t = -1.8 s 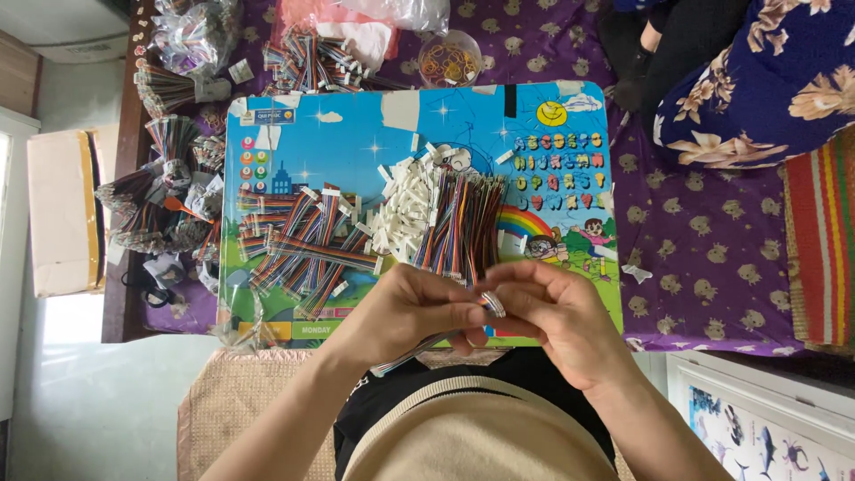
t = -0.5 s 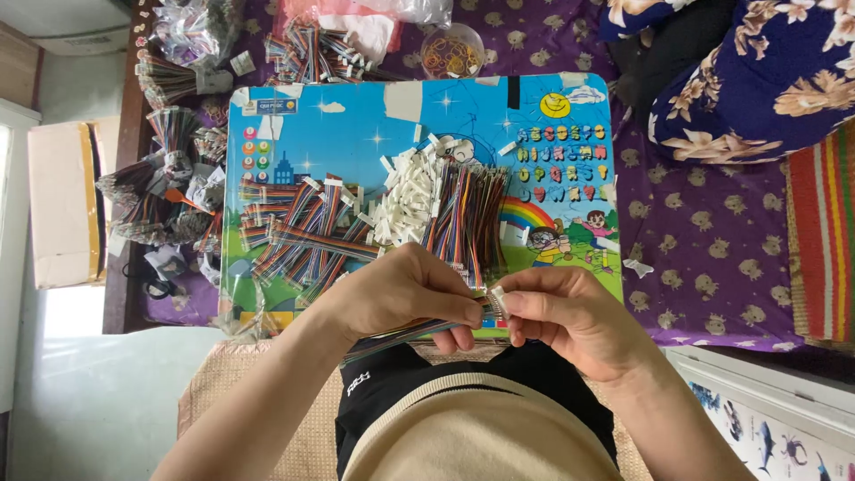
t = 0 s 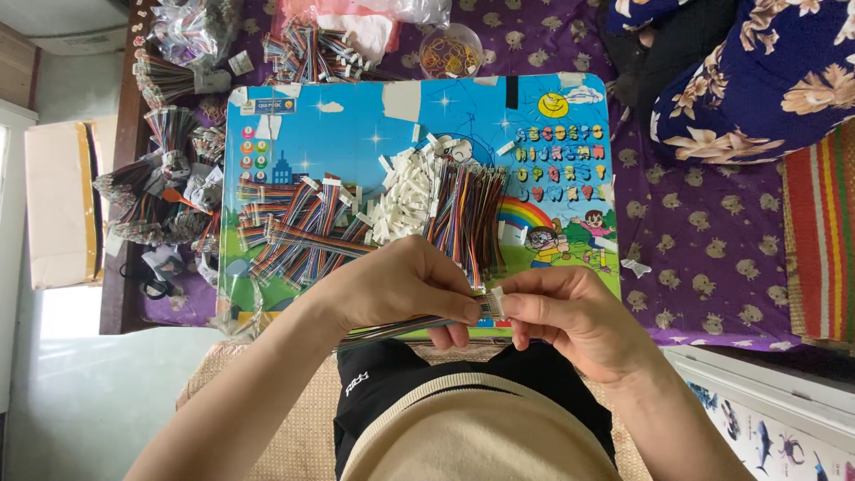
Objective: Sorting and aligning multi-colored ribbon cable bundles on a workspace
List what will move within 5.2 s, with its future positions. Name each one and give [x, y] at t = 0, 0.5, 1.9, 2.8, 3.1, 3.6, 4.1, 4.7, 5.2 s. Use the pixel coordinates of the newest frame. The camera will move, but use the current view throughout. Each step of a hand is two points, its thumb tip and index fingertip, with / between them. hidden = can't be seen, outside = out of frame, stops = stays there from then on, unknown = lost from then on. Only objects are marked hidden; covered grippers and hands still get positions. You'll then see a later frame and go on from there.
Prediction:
multicolored ribbon cable: [412, 323] [407, 322] [407, 335] [408, 338] [409, 339] [423, 334] [429, 330] [459, 290] [453, 293]
white plastic connector: [498, 302] [497, 304] [502, 317] [504, 320] [504, 319] [503, 301] [498, 298] [490, 282] [484, 286]
left hand: [477, 317]/[482, 318] [477, 318]/[473, 330] [482, 334]/[490, 333] [487, 332]/[497, 328] [486, 328]/[482, 340] [489, 312]/[492, 329] [481, 300]/[468, 329] [477, 282]/[467, 309] [471, 297]/[458, 316]
right hand: [507, 304]/[494, 293] [505, 310]/[491, 297] [510, 317]/[490, 302] [512, 319]/[498, 307] [510, 322]/[501, 312] [495, 308]/[494, 299] [497, 306]/[493, 303] [488, 288]/[486, 279] [486, 290]/[481, 280]

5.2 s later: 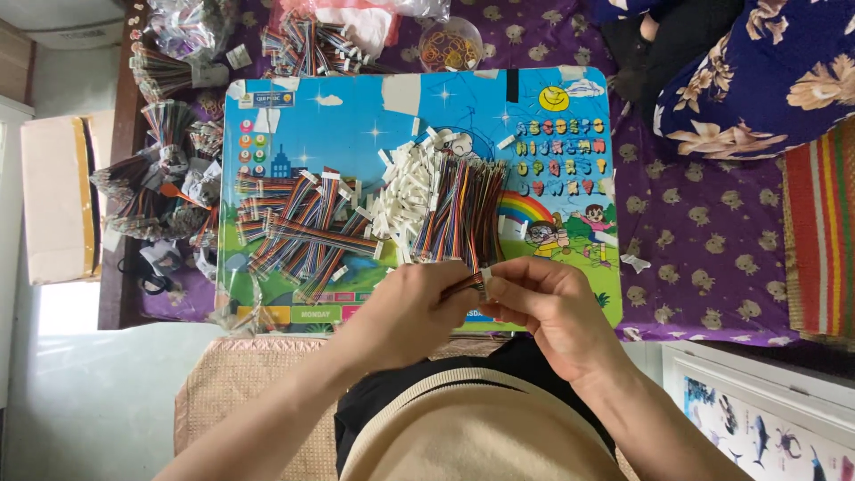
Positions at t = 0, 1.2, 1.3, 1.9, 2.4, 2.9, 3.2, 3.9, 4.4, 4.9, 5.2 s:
multicolored ribbon cable: [454, 287] [288, 205] [291, 208] [292, 216] stops
multicolored ribbon cable: hidden hidden hidden hidden hidden hidden [464, 208] [468, 213] [468, 233] [479, 218] [457, 232]
white plastic connector: [485, 279] [291, 166] [293, 162] [296, 172] hidden hidden hidden hidden hidden hidden hidden
handful of white plastic connectors: hidden [411, 186] [412, 184] [437, 188] [523, 250] hidden hidden hidden hidden hidden hidden
left hand: [472, 291]/[459, 310] [299, 200]/[291, 185] [303, 206]/[297, 193] [374, 219]/[371, 202] [443, 240]/[437, 239] [462, 259]/[439, 256] [443, 253]/[433, 257] [423, 215]/[425, 238] [435, 244]/[464, 264] [479, 280]/[480, 297] [477, 272]/[492, 268]
right hand: [487, 284]/[482, 274] [381, 213]/[397, 202] [383, 199]/[400, 200] [424, 160]/[426, 184] [522, 230]/[506, 238] [493, 259]/[488, 265] [469, 236]/[459, 264] [475, 246]/[452, 264] [482, 283]/[474, 293] [485, 290]/[481, 302] [473, 308]/[469, 316]

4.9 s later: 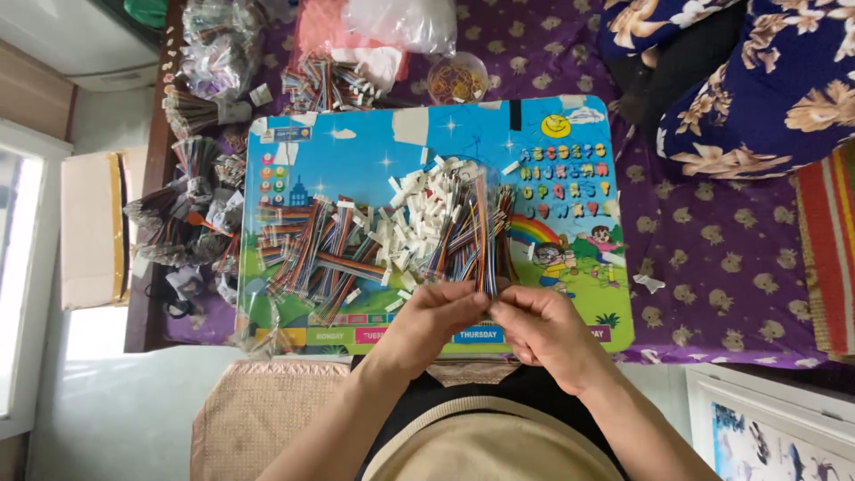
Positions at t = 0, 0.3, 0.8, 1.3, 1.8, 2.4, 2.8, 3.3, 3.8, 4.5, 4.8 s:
multicolored ribbon cable: [485, 240] [464, 254] [452, 272] [472, 328] [469, 338] [466, 350] [461, 353] [445, 335] [432, 324] [417, 347] [415, 342]
white plastic connector: hidden hidden hidden hidden hidden hidden hidden hidden [507, 276] [496, 306] [497, 313]
handful of white plastic connectors: hidden hidden hidden hidden hidden hidden hidden hidden [522, 293] [538, 324] [543, 330]
left hand: [486, 300]/[487, 317] [484, 293]/[498, 289] [441, 224]/[460, 238] [512, 292]/[507, 307] [515, 302]/[494, 330] [513, 311]/[503, 330] [501, 312]/[497, 319] [500, 284]/[502, 285] [470, 279]/[480, 281] [474, 328]/[480, 332] [478, 330]/[484, 331]
right hand: [493, 310]/[489, 323] [482, 328]/[478, 336] [488, 341]/[506, 365] [513, 256]/[515, 298] [504, 256]/[509, 298] [488, 264]/[484, 284] [490, 261]/[493, 299] [499, 249]/[499, 282] [519, 272]/[495, 253] [508, 308]/[493, 299] [507, 318]/[493, 300]

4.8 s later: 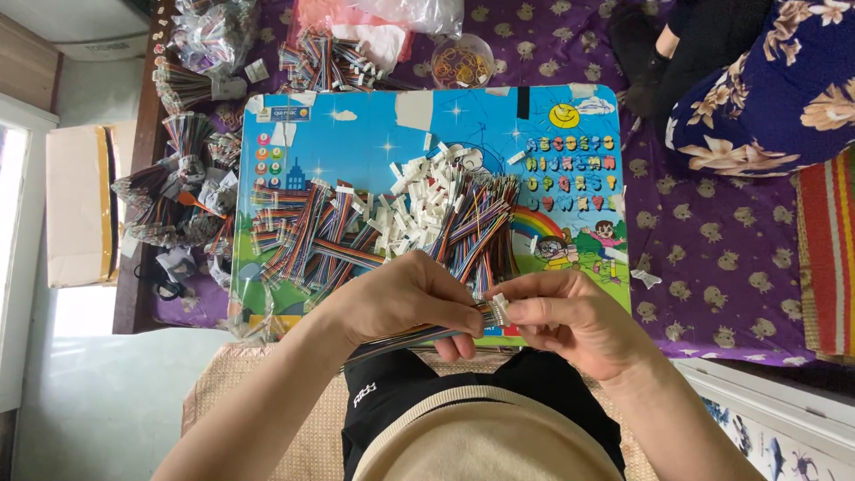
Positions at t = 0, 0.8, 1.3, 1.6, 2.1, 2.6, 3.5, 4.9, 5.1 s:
multicolored ribbon cable: [417, 337] [411, 335] [411, 331] [410, 330] [410, 335] [418, 342] [439, 301] [311, 237] [311, 237]
multicolored ribbon cable: hidden hidden hidden hidden hidden hidden hidden [454, 231] [446, 263]
white plastic connector: [501, 309] [502, 319] [499, 318] [497, 318] [491, 312] [485, 317] [473, 298] [368, 214] [368, 214]
handful of white plastic connectors: [548, 327] [542, 307] [549, 305] [540, 311] [535, 312] [525, 318] [516, 302] hidden hidden
left hand: [483, 326]/[488, 327] [481, 332]/[490, 328] [480, 333]/[490, 329] [477, 330]/[490, 328] [480, 327]/[483, 330] [470, 325]/[459, 353] [460, 303]/[452, 327] [480, 268]/[477, 292] [434, 217]/[456, 229]
right hand: [511, 314]/[497, 295] [508, 320]/[495, 307] [505, 321]/[494, 308] [500, 322]/[491, 310] [489, 316]/[483, 305] [483, 321]/[480, 321] [475, 302]/[471, 296] [473, 311]/[469, 322] [472, 334]/[469, 349]

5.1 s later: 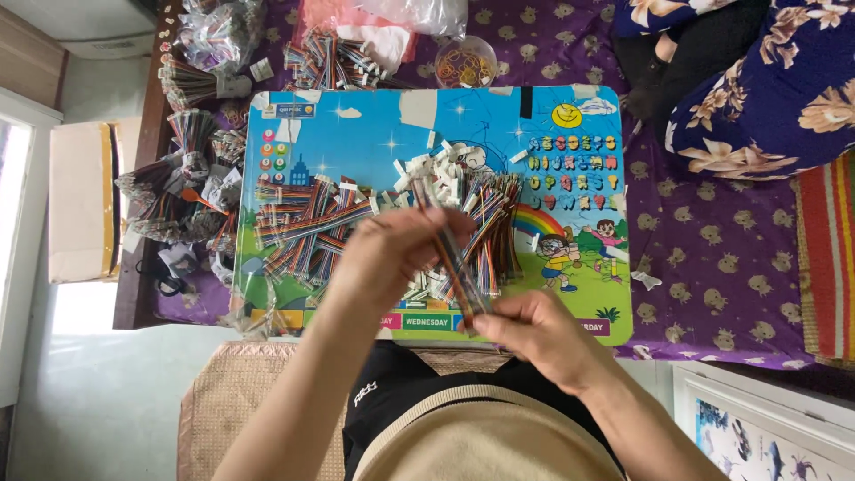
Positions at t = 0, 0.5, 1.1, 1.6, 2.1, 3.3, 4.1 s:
multicolored ribbon cable: [450, 257] [481, 326] [472, 337] [468, 340] [462, 333] [462, 319] [439, 347]
left hand: [439, 209]/[460, 222] [527, 288]/[509, 308] [512, 310]/[489, 327] [497, 306]/[477, 321] [506, 298]/[497, 312] [508, 287]/[512, 286] [491, 328]/[497, 331]
right hand: [475, 327]/[472, 342] [512, 249]/[506, 278] [493, 255]/[491, 281] [512, 250]/[526, 302] [508, 255]/[502, 300] [494, 242]/[483, 271] [505, 289]/[495, 271]

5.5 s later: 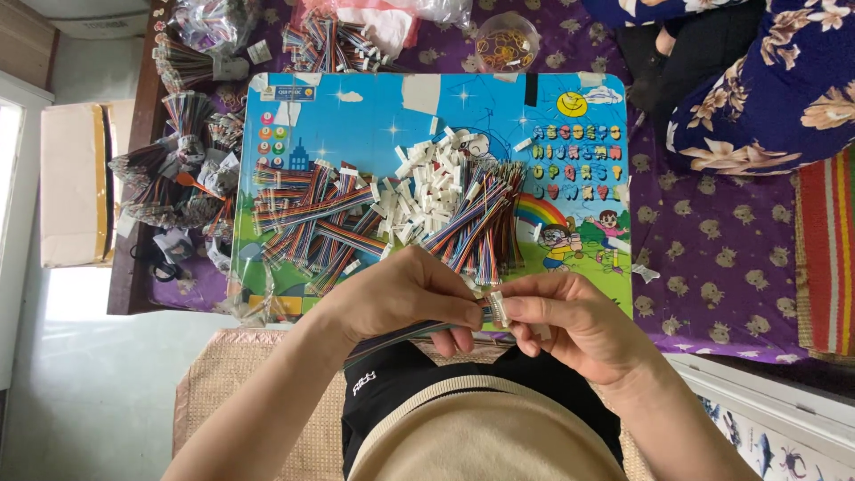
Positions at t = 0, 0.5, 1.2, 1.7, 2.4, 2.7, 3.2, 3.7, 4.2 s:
multicolored ribbon cable: [417, 331] [412, 332] [413, 322] [417, 323] [425, 329] [452, 296] [443, 283] [344, 226] [345, 225]
white plastic connector: [498, 307] [498, 309] [500, 305] [501, 297] [489, 300] [487, 290] [473, 279] [392, 193] [395, 194]
left hand: [481, 321]/[486, 322] [477, 331]/[482, 331] [481, 321]/[487, 322] [483, 317]/[484, 317] [469, 311]/[470, 331] [475, 300]/[470, 327] [460, 292]/[453, 300] [438, 253]/[427, 236] [472, 264]/[466, 254]
right hand: [512, 309]/[494, 298] [512, 310]/[496, 294] [511, 310]/[493, 294] [504, 301]/[490, 288] [482, 308]/[475, 303] [483, 298]/[479, 288] [473, 285]/[473, 277] [519, 258]/[506, 258] [486, 257]/[476, 273]

